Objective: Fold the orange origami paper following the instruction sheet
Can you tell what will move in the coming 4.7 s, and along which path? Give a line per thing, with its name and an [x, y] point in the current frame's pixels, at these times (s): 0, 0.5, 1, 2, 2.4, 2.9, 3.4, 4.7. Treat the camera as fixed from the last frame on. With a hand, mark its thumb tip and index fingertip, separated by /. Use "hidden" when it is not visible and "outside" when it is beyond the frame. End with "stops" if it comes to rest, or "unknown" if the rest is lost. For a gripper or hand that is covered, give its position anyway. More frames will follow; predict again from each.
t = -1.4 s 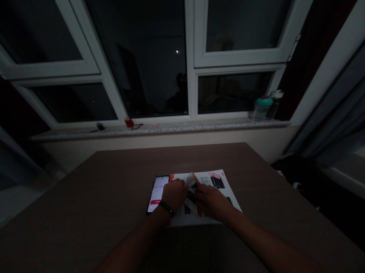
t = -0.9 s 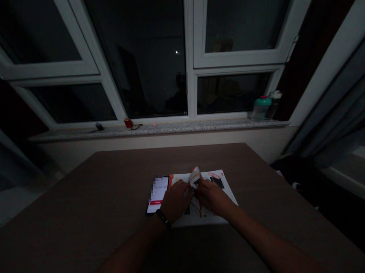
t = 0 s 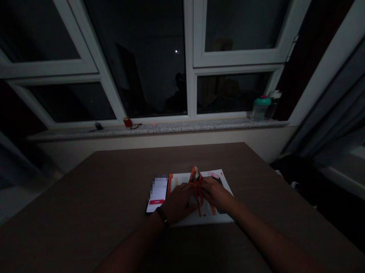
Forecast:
left hand: [199, 207]/[200, 191] [200, 211]/[202, 194] [201, 215]/[203, 196] [200, 221]/[203, 199] [200, 223]/[203, 202] [202, 226]/[204, 207] [201, 219]/[203, 203] [194, 208]/[200, 197]

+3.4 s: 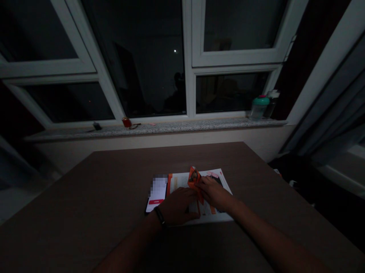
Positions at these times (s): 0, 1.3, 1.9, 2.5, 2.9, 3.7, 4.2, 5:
left hand: [200, 219]/[202, 202] [193, 208]/[199, 197] [189, 197]/[189, 185] [190, 198]/[189, 185] [198, 215]/[196, 197] [201, 229]/[203, 207] [201, 221]/[202, 206] [195, 207]/[197, 195]

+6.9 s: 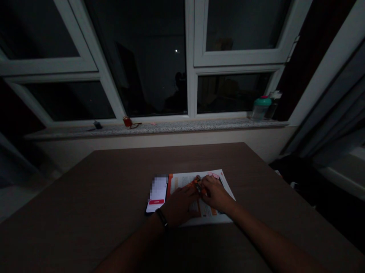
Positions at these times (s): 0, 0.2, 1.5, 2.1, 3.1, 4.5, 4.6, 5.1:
left hand: [200, 218]/[203, 199] [199, 218]/[204, 198] [194, 204]/[196, 193] [201, 215]/[201, 201] [194, 207]/[199, 195] [200, 214]/[201, 195] [202, 218]/[201, 196] [203, 217]/[202, 196]
right hand: [205, 194]/[202, 191] [204, 195]/[201, 190] [202, 197]/[200, 194] [205, 186]/[205, 189] [203, 187]/[202, 189] [204, 189]/[202, 190] stops

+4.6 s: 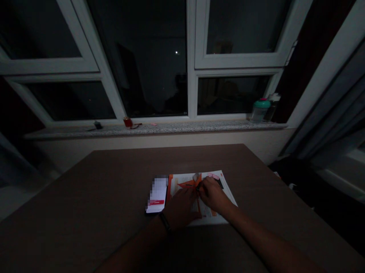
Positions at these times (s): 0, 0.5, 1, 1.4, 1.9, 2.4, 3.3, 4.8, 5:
left hand: [201, 218]/[201, 197] [203, 218]/[202, 197] [203, 223]/[202, 198] [201, 216]/[200, 197] [200, 211]/[199, 196] [204, 227]/[201, 195] [194, 203]/[194, 188] [194, 192]/[193, 192] [196, 190]/[192, 191]

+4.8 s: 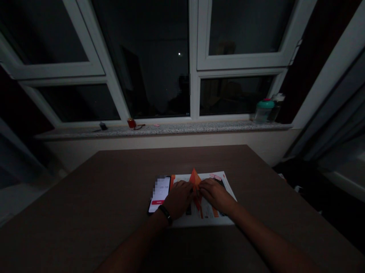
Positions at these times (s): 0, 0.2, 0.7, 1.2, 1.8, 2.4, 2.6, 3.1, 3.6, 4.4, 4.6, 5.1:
left hand: [196, 193]/[195, 192] [198, 190]/[194, 192] [196, 192]/[197, 189] [197, 198]/[198, 190] [200, 204]/[199, 193] [193, 192]/[196, 193] [194, 193]/[195, 194] [195, 196]/[197, 193] [194, 194]/[196, 194] [198, 211]/[199, 191] [197, 211]/[198, 191] [196, 205]/[199, 194]
right hand: [201, 190]/[198, 192] [201, 190]/[200, 191] [201, 190]/[199, 190] [201, 194]/[197, 190] [199, 195]/[197, 194] [199, 192]/[199, 194] [200, 193]/[198, 193] [200, 195]/[198, 193] [200, 195]/[197, 192] [201, 208]/[196, 191] [202, 199]/[196, 190] [201, 196]/[196, 191]

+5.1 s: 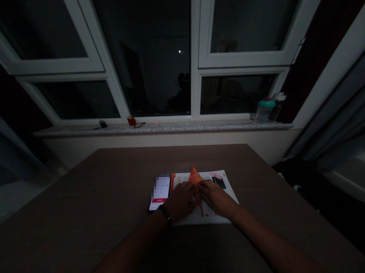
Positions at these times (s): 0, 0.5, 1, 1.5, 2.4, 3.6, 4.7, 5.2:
orange origami paper: [196, 186] [197, 186] [196, 186] [196, 186] [196, 186] [197, 188] [197, 191] [197, 194]
left hand: [197, 203]/[200, 192] [196, 196]/[198, 194] [200, 205]/[200, 192] [198, 197]/[200, 190] [199, 199]/[200, 191] [201, 207]/[197, 196] [188, 197]/[194, 187] [187, 195]/[191, 193]
right hand: [201, 194]/[196, 190] [201, 195]/[196, 189] [203, 206]/[196, 188] [203, 195]/[195, 188] [202, 199]/[195, 188] [206, 194]/[201, 193] stops

